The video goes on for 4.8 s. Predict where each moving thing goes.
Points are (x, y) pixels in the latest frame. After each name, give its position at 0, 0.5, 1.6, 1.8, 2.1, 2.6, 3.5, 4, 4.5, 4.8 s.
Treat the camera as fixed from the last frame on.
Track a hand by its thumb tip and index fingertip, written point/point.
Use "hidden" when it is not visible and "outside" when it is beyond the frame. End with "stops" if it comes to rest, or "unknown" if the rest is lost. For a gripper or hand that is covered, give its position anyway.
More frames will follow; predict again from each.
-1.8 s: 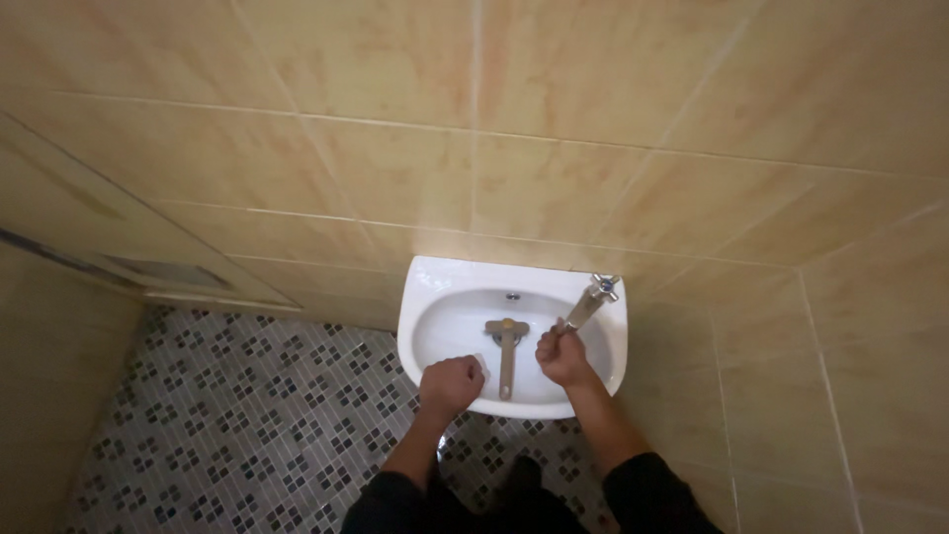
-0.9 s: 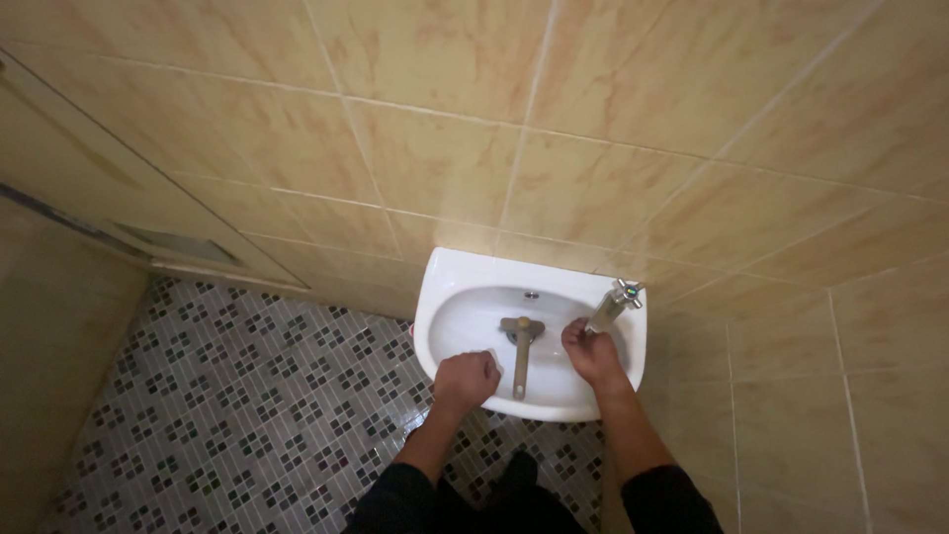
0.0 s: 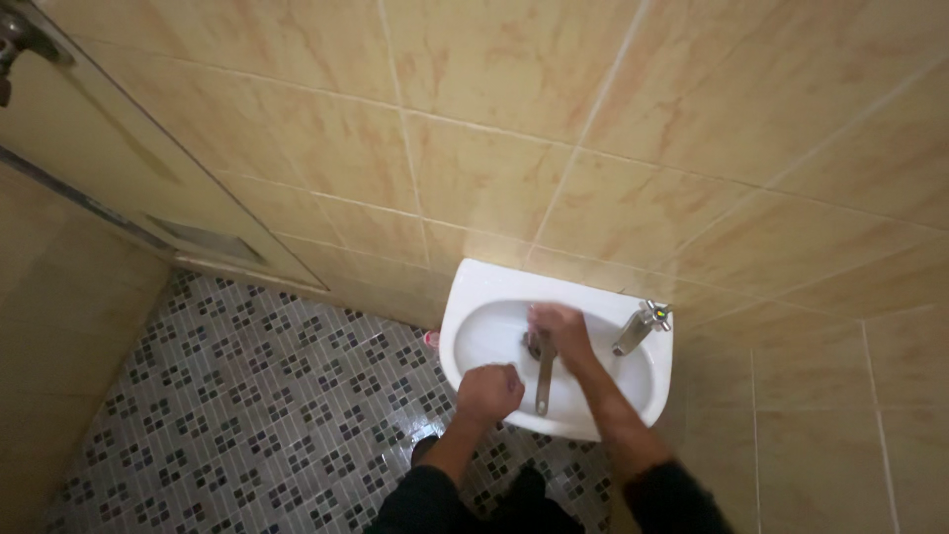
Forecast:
T-shaped scrub brush: (546, 363) (546, 363) (531, 361) (503, 349) (513, 358) (513, 354) (529, 363) (604, 384) (593, 380) (605, 389)
left hand: (519, 384)/(513, 386) (518, 384)/(510, 385) (534, 381)/(513, 378) (497, 369)/(485, 358) (499, 377)/(490, 364) (500, 375)/(489, 360) (528, 390)/(514, 390) (598, 361)/(604, 362) (581, 366)/(573, 366) (457, 332)/(454, 333)
right hand: (538, 315)/(533, 317) (570, 342)/(560, 335) (609, 348)/(606, 341) (584, 343)/(578, 346) (650, 298)/(643, 295) (606, 363)/(605, 357) (580, 399)/(578, 384) (605, 398)/(597, 382) (609, 410)/(606, 396) (618, 409)/(612, 405)

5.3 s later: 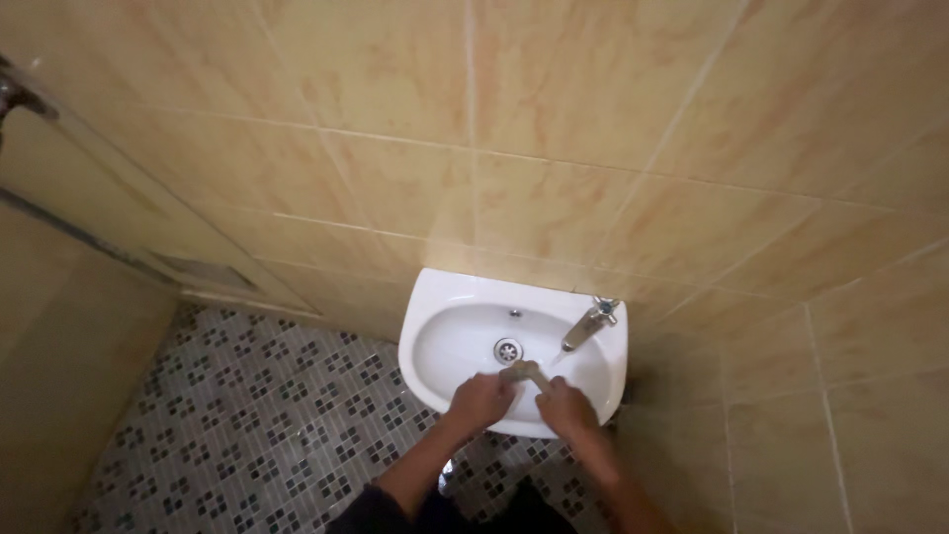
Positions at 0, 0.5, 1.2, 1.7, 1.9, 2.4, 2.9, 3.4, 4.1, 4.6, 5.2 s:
T-shaped scrub brush: (532, 375) (508, 371) (531, 338) (504, 312) (439, 293) (441, 298) (524, 307) (537, 316) (454, 300) (517, 309) (535, 311)
left hand: (515, 388)/(513, 394) (614, 326)/(623, 314) (429, 332)/(441, 298) (425, 331)/(414, 289) (423, 329)/(411, 285) (422, 329)/(412, 285) (420, 332)/(413, 289) (426, 333)/(415, 286) (434, 290)/(444, 281) (416, 332)/(404, 300) (420, 340)/(411, 317)
right hand: (542, 396)/(551, 394) (540, 403)/(548, 395) (531, 367)/(555, 348) (479, 334)/(503, 321) (443, 316)/(463, 292) (450, 320)/(472, 299) (492, 339)/(521, 315) (502, 333)/(525, 320) (439, 331)/(461, 305) (491, 330)/(506, 317) (509, 332)/(531, 314)

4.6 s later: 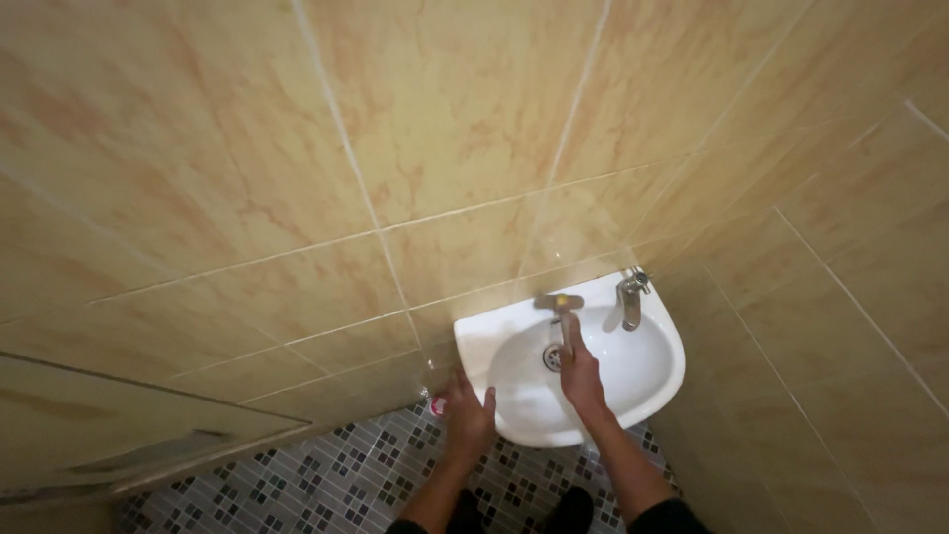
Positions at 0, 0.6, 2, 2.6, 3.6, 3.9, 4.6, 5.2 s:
T-shaped scrub brush: (564, 316) (585, 309) (501, 336) (506, 343) (596, 313) (564, 341) (504, 333) (501, 349)
left hand: (493, 386)/(459, 363) (491, 392)/(463, 376) (495, 391)/(463, 376) (497, 391)/(470, 376) (491, 391)/(461, 385) (492, 387)/(470, 375) (500, 410)/(478, 395) (500, 410)/(479, 397)
right hand: (553, 347)/(554, 328) (575, 339)/(580, 313) (506, 368)/(505, 329) (519, 369)/(517, 337) (596, 345)/(605, 314) (567, 370)/(563, 346) (528, 357)/(515, 341) (537, 359)/(519, 348)

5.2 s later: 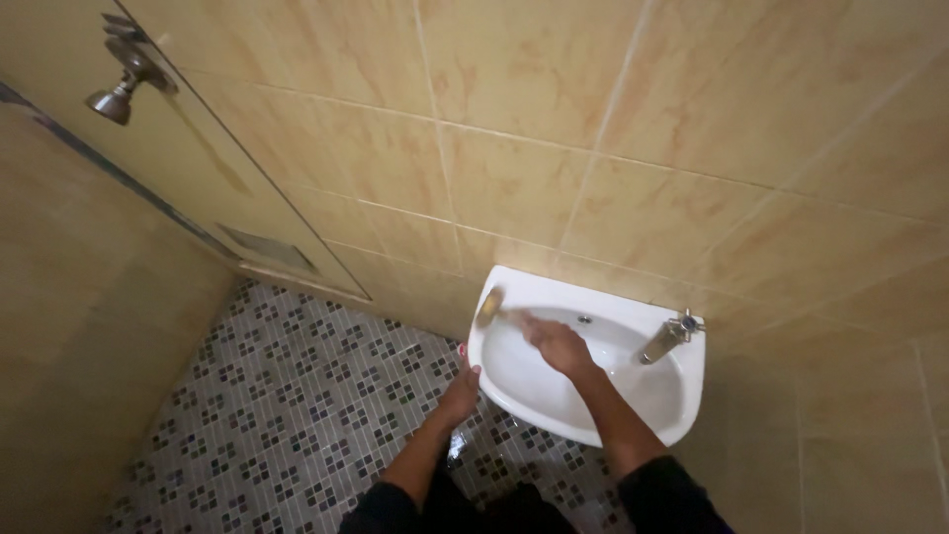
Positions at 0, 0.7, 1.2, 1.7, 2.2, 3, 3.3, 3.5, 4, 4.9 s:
T-shaped scrub brush: (504, 313) (482, 374) (481, 406) (502, 433) (559, 442) (648, 460) (690, 391) (694, 371) (701, 373) (674, 407)
left hand: (478, 366)/(472, 349) (467, 390)/(471, 369) (446, 412)/(467, 374) (440, 414)/(468, 371) (434, 408)/(467, 365) (434, 412)/(467, 365) (437, 410)/(474, 363) (438, 415)/(472, 364) (446, 417)/(476, 363) (486, 353)/(495, 306)
right hand: (529, 341)/(521, 323) (505, 393)/(501, 369) (476, 434)/(500, 409) (487, 476)/(511, 458) (553, 484)/(537, 498) (638, 498)/(657, 483) (690, 429)/(709, 407) (697, 402)/(713, 387) (713, 411)/(726, 390) (646, 432)/(676, 426)

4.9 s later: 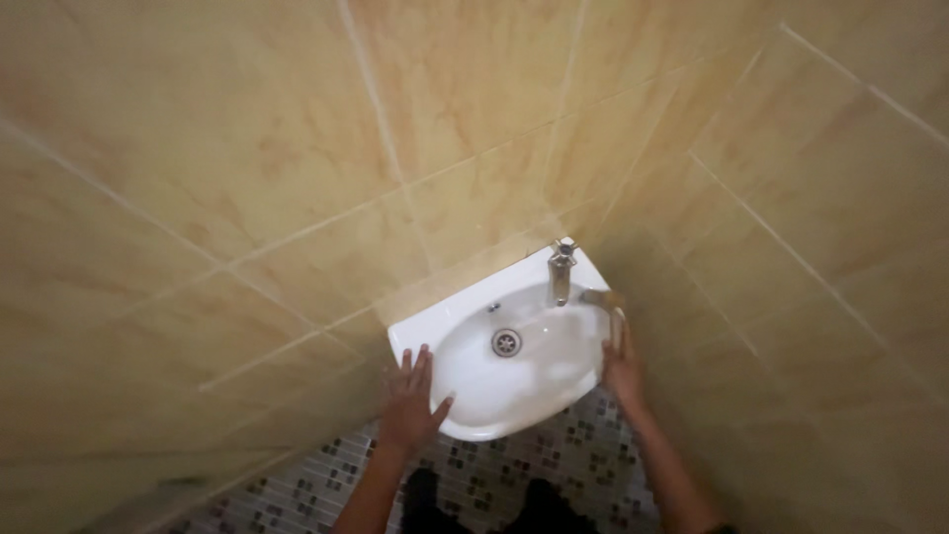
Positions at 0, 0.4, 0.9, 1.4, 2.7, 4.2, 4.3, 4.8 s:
T-shaped scrub brush: (608, 309) (549, 320) (494, 335) (487, 334) (527, 313) (478, 401) (526, 388) (553, 325)
left hand: (451, 395)/(426, 352) (439, 408)/(420, 352) (424, 408)/(424, 354) (427, 396)/(422, 345) (421, 402)/(423, 350) (421, 407)/(428, 381) (424, 403)/(430, 361) (424, 406)/(427, 386)
right hand: (607, 343)/(619, 320) (547, 337)/(539, 341) (497, 355)/(493, 351) (492, 359)/(481, 354) (524, 325)/(513, 340) (491, 417)/(485, 397) (541, 402)/(539, 398) (562, 353)/(557, 332)

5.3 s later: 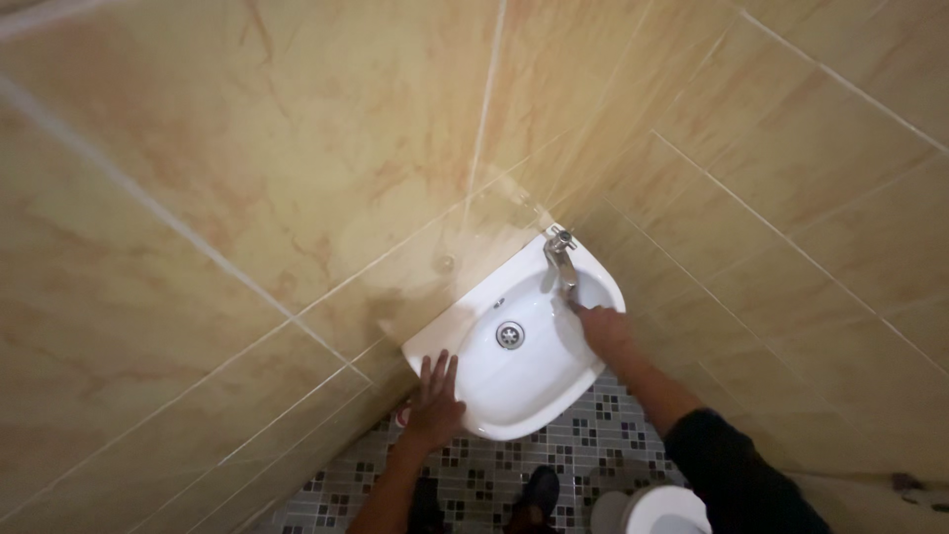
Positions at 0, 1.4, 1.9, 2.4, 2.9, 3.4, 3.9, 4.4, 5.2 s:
T-shaped scrub brush: (571, 295) (560, 349) (540, 400) (535, 407) (493, 416) (461, 400) (602, 386) (612, 373) (631, 350)
left hand: (460, 425)/(445, 433) (469, 401)/(454, 356) (460, 412)/(452, 359) (471, 414)/(458, 363) (453, 420)/(450, 408) (474, 435)/(463, 407) (505, 440)/(496, 428) (505, 433)/(500, 408) (540, 398)/(527, 394)
right hand: (586, 321)/(570, 303) (558, 352)/(550, 364) (542, 391)/(529, 414) (534, 413)/(523, 406) (519, 440)/(498, 407) (480, 417)/(461, 397) (617, 416)/(612, 387) (626, 398)/(614, 410) (665, 361)/(651, 347)

